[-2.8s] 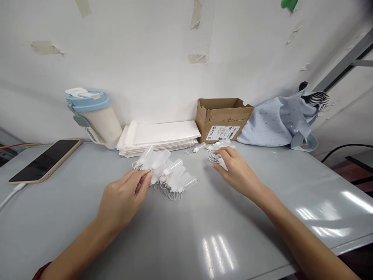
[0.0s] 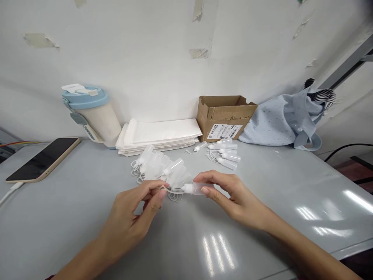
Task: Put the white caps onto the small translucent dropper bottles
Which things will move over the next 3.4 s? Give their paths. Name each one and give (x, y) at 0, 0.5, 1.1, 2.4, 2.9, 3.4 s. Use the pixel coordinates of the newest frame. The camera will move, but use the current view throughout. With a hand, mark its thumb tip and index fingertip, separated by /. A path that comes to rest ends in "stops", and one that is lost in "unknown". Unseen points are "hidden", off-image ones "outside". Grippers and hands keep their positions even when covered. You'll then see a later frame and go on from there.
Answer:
small translucent dropper bottle with white cap: (197, 188) (194, 194) (194, 196) (194, 192) (192, 197) (190, 199)
left hand: (162, 191)/(168, 188) (166, 198)/(179, 198) (168, 202)/(182, 200) (173, 205)/(181, 193) (169, 204)/(179, 207) (171, 207)/(180, 208)
right hand: (202, 189)/(193, 186) (198, 192)/(190, 191) (199, 195)/(190, 192) (200, 191)/(190, 189) (198, 194)/(188, 192) (197, 197)/(186, 195)

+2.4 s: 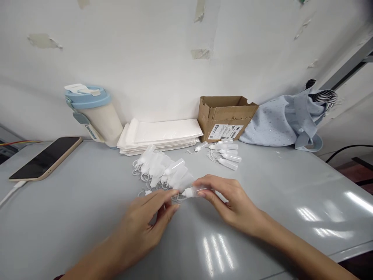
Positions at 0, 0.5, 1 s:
small translucent dropper bottle with white cap: (195, 192) (193, 196) (191, 199)
left hand: (174, 204)/(182, 192) (170, 203)/(180, 206) (172, 206)/(181, 208)

